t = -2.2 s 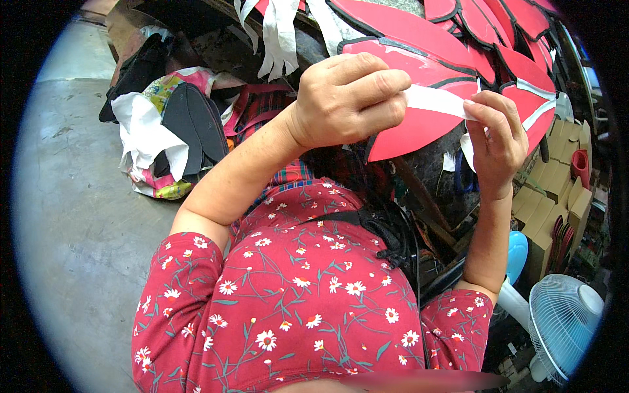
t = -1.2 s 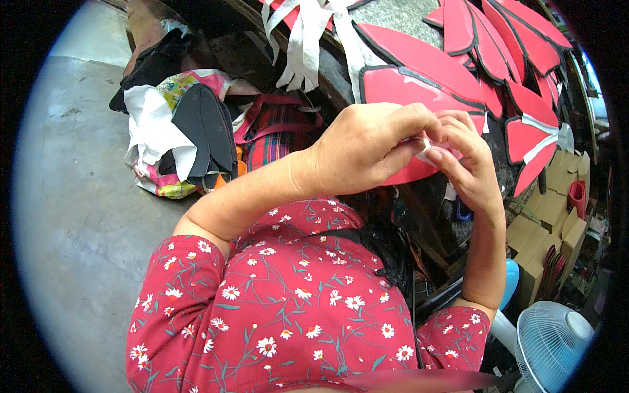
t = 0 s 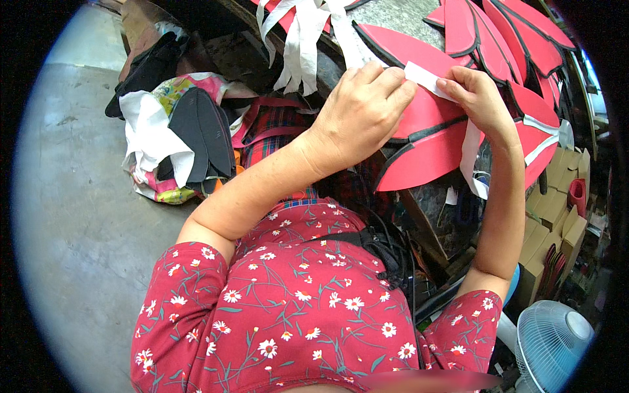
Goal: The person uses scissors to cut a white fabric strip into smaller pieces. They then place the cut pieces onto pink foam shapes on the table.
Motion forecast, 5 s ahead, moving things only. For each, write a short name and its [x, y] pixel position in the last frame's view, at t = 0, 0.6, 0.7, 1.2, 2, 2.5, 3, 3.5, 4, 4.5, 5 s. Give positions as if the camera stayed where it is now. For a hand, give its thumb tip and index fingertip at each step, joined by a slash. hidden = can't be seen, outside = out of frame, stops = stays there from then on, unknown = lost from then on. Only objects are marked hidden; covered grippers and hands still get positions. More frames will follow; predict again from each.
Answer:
white fabric strip: [439, 86] [445, 91] [444, 91] [459, 103] [472, 105] [483, 112] [485, 112] [484, 111] [486, 116] [487, 118] [493, 129]
blue-handled scissors: [469, 196] [469, 196] [469, 196] [469, 196] [469, 196] [482, 202] [497, 214] [487, 175] [478, 208] [460, 212] [460, 212]
left hand: [396, 114]/[414, 84] [397, 117]/[411, 77] [403, 117]/[415, 75] [434, 134]/[440, 99] [455, 136]/[459, 103] [461, 123]/[470, 100] [450, 106]/[451, 91] [450, 106]/[450, 91] [449, 106]/[450, 90] [447, 95]/[453, 76] [476, 112]/[482, 67]
right hand: [436, 80]/[446, 90] [473, 96]/[476, 112] [469, 95]/[473, 110] [469, 114]/[473, 118] [492, 102]/[501, 100] [465, 211]/[484, 202] [481, 215]/[489, 216] [471, 174]/[488, 188] [465, 213]/[480, 220] [500, 166]/[503, 156] [501, 134]/[495, 129]

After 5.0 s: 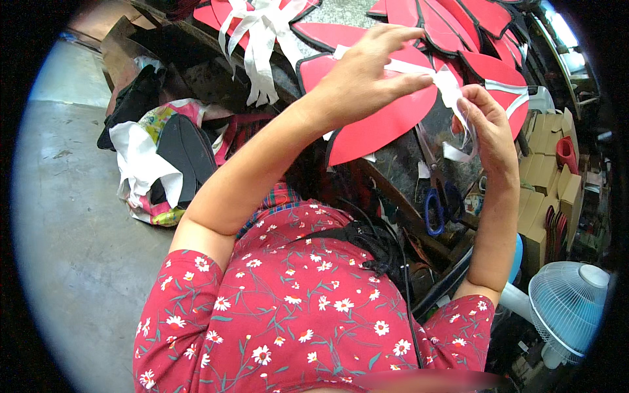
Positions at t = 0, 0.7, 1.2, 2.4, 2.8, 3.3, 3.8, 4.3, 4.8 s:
white fabric strip: [452, 98] [424, 130] [436, 147] [373, 109] [375, 104] [393, 96] [412, 87] [418, 87] [433, 84]
pink foam shape with black edging: [374, 86] [371, 87] [371, 87] [361, 87] [361, 89] [370, 85] [370, 83] [369, 83] [364, 86]
left hand: [423, 81]/[421, 39] [402, 128]/[397, 118] [373, 166]/[387, 170] [338, 87]/[353, 65] [357, 97]/[357, 67] [362, 105]/[365, 65] [385, 107]/[394, 94] [385, 106]/[402, 88] [425, 115]/[424, 82]
right hand: [461, 100]/[454, 98] [476, 142]/[481, 120] [471, 129]/[470, 109] [391, 106]/[390, 97] [388, 95]/[386, 90] [423, 83]/[428, 89] [424, 82]/[428, 88] [433, 80]/[439, 84] [439, 192]/[455, 186]

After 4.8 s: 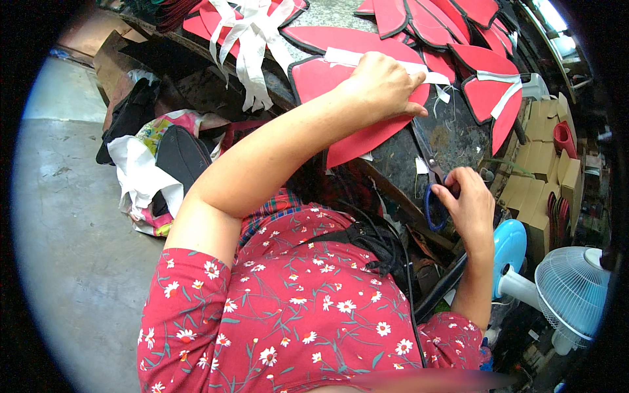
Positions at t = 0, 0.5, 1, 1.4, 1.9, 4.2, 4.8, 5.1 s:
white fabric strip: [425, 79] [403, 83] [403, 82] [405, 82] [443, 97] hidden hidden [505, 108]
pink foam shape with black edging: [356, 86] [360, 79] [361, 79] [360, 79] [407, 99] [491, 96] stops
blue-handled scissors: [432, 177] [463, 168] [457, 138] [455, 153] hidden [432, 153] stops
bunch of white fabric strips: [250, 37] [250, 37] [250, 37] [250, 37] [250, 37] [253, 7] outside outside
long white fabric strip: hidden hidden hidden hidden hidden [373, 9] [411, 66] [435, 96]
left hand: [418, 111]/[416, 77] [395, 122]/[390, 97] [395, 125]/[391, 99] [392, 118]/[387, 95] [433, 163]/[437, 120] [252, 25]/[252, 20] [304, 16]/[296, 1] outside
right hand: [438, 187]/[454, 180] [463, 183]/[463, 179] [444, 146]/[461, 154] [446, 164]/[462, 170] [462, 147]/[445, 109] [441, 35]/[439, 40] [495, 107]/[493, 107] [506, 129]/[504, 129]

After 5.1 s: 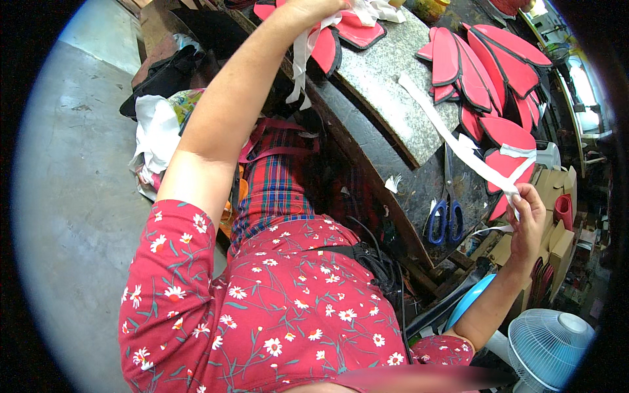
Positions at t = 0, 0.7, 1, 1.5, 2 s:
bunch of white fabric strips: [354, 14] [310, 59] stops
long white fabric strip: [462, 149] [444, 199] [410, 170] [398, 169] [423, 209]
left hand: [346, 0]/outside [449, 154]/[461, 195] [378, 68]/[402, 79] [306, 218]/[304, 200] [414, 214]/[410, 214]
right hand: [515, 193]/[513, 192] [476, 238]/[469, 233] [446, 258]/[444, 252] [463, 235]/[460, 234] [446, 223]/[455, 219]

